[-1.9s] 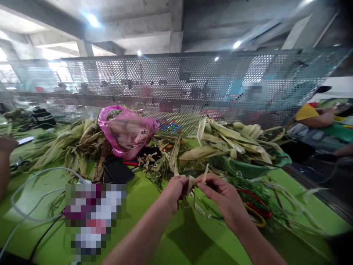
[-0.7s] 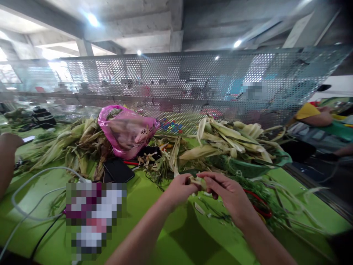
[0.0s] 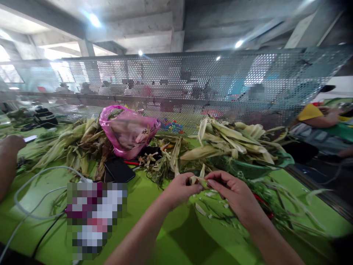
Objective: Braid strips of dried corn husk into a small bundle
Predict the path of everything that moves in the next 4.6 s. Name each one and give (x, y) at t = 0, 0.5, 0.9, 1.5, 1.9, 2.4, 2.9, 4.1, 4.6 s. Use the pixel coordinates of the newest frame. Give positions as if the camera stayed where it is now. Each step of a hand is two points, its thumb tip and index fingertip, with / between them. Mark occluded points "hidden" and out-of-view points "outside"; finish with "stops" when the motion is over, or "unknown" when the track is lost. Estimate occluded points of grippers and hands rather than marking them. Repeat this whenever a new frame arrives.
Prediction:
small braided bundle of corn husk strips: (199, 182) (197, 184) (197, 186) (193, 181) (185, 172) (184, 174) (184, 173) (198, 186) (199, 179)
left hand: (204, 189)/(198, 188) (206, 192)/(200, 193) (204, 198)/(199, 198) (204, 183)/(200, 186) (188, 166)/(184, 169) (190, 168)/(185, 173) (190, 167)/(187, 170) (214, 202)/(213, 196) (208, 183)/(204, 183)
right hand: (207, 180)/(206, 179) (206, 181)/(204, 182) (204, 185)/(200, 186) (204, 186)/(196, 176) (188, 189)/(187, 186) (188, 190)/(188, 194) (194, 187)/(196, 193) (201, 183)/(200, 184) (212, 175)/(216, 166)

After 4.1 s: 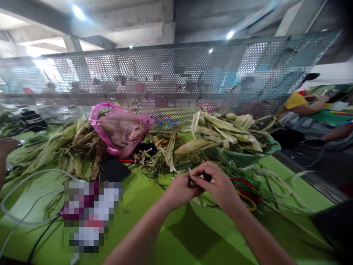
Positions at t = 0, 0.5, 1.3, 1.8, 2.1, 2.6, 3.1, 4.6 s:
small braided bundle of corn husk strips: (191, 178) (192, 171) (185, 168) (193, 171) (194, 172) (194, 177) (186, 168) (192, 168)
left hand: (206, 192)/(206, 186) (200, 174)/(197, 174) (183, 158)/(182, 169) (194, 167)/(190, 177) (196, 174)/(192, 177) (204, 183)/(201, 186) (185, 162)/(186, 165) (194, 167)/(194, 167)
right hand: (194, 175)/(193, 176) (204, 166)/(208, 158) (202, 170)/(204, 177) (198, 168)/(196, 169) (202, 166)/(209, 159) (197, 170)/(198, 172) (197, 170)/(198, 169) (196, 170)/(197, 166)

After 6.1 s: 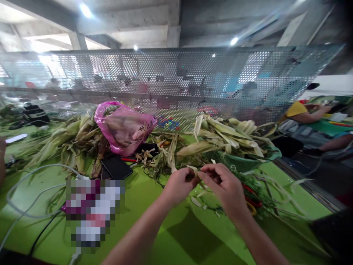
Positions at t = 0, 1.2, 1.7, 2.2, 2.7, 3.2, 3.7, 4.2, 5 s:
small braided bundle of corn husk strips: (195, 173) (196, 173) (199, 181) (188, 172) (191, 170) (192, 170) (196, 172) (200, 180) (202, 177)
left hand: (200, 178)/(196, 182) (198, 171)/(194, 172) (208, 187)/(202, 185) (191, 164)/(187, 165) (195, 169)/(192, 165) (195, 169)/(192, 166) (197, 170)/(193, 169) (205, 183)/(200, 177) (207, 179)/(200, 177)
right hand: (201, 172)/(203, 172) (198, 174)/(198, 178) (201, 172)/(202, 175) (191, 179)/(193, 181) (191, 177)/(192, 181) (194, 183)/(197, 186) (201, 170)/(200, 168) (204, 169)/(206, 172) (208, 167)/(210, 170)

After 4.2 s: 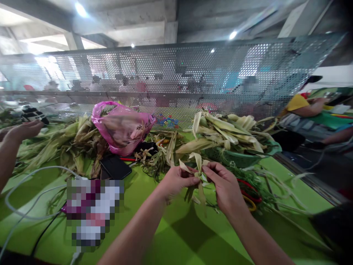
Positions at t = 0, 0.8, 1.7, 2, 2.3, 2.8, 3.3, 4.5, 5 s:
small braided bundle of corn husk strips: (199, 177) (200, 174) (196, 177) (195, 175) (193, 172) (188, 170) (188, 170) (191, 171) (192, 172)
left hand: (203, 180)/(198, 174) (204, 177)/(198, 174) (206, 186)/(200, 188) (201, 174)/(197, 178) (196, 169)/(191, 173) (190, 164)/(189, 165) (190, 163)/(187, 167) (193, 169)/(189, 172) (191, 175)/(193, 177)
right hand: (202, 167)/(204, 169) (207, 164)/(209, 167) (199, 171)/(200, 174) (200, 167)/(199, 172) (200, 167)/(200, 173) (194, 172)/(197, 178) (191, 173)/(195, 178) (197, 169)/(200, 171) (197, 167)/(199, 169)

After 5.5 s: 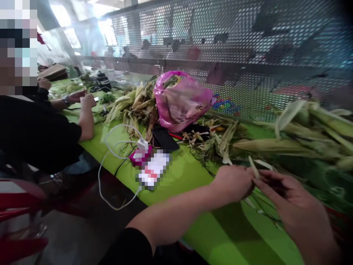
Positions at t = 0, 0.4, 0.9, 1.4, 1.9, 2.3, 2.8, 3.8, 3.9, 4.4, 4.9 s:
small braided bundle of corn husk strips: (256, 175) (258, 171) (275, 179) (267, 177) (282, 179) (270, 173) (270, 175) (279, 178) (278, 177) (278, 180) (273, 183)
left hand: (254, 182)/(251, 181) (257, 171)/(262, 174) (279, 177)/(274, 175) (273, 173)/(267, 175) (289, 184)/(283, 184) (277, 173)/(266, 173) (267, 174)/(262, 174) (281, 185)/(276, 188) (276, 180)/(274, 183) (273, 185)/(268, 187) (278, 189)/(275, 190)
right hand: (256, 181)/(258, 173) (277, 185)/(279, 182) (286, 185)/(282, 182) (279, 186)/(269, 178) (288, 180)/(291, 181) (276, 181)/(282, 182) (287, 182)/(286, 179) (287, 181)/(291, 183) (287, 181)/(289, 183) (322, 184)/(315, 181) (290, 188)/(284, 186)

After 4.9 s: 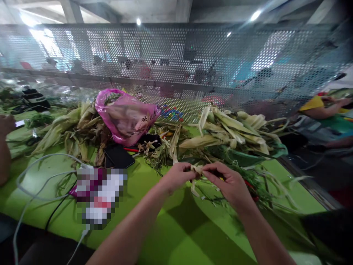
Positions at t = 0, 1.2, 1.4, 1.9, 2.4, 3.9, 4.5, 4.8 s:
small braided bundle of corn husk strips: (197, 171) (191, 175) (194, 173) (187, 162) (189, 160) (201, 171) (202, 181) (211, 190)
left hand: (200, 175)/(200, 176) (197, 181)/(196, 182) (200, 180)/(198, 180) (193, 162)/(191, 161) (193, 159)/(191, 159) (207, 175)/(202, 174) (207, 189)/(205, 188) (214, 201)/(212, 203)
right hand: (205, 171)/(203, 170) (198, 174)/(194, 173) (202, 172)/(197, 167) (192, 177)/(186, 175) (188, 172)/(187, 171) (206, 164)/(208, 168) (202, 168)/(203, 169) (212, 163)/(213, 163)

